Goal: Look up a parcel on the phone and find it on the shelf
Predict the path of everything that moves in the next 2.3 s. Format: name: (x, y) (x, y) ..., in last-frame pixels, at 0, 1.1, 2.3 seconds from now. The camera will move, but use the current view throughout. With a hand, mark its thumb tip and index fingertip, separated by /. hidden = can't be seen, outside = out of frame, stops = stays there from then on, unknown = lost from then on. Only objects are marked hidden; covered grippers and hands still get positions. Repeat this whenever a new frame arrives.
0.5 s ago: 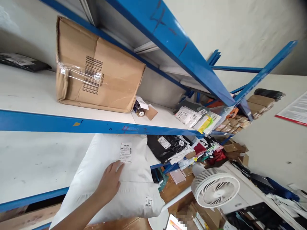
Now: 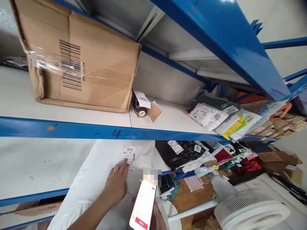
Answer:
smartphone with lit screen: (143, 204) (139, 178) (141, 179)
right hand: (154, 200)/(144, 190) (137, 189)/(140, 169) (142, 189)/(142, 171)

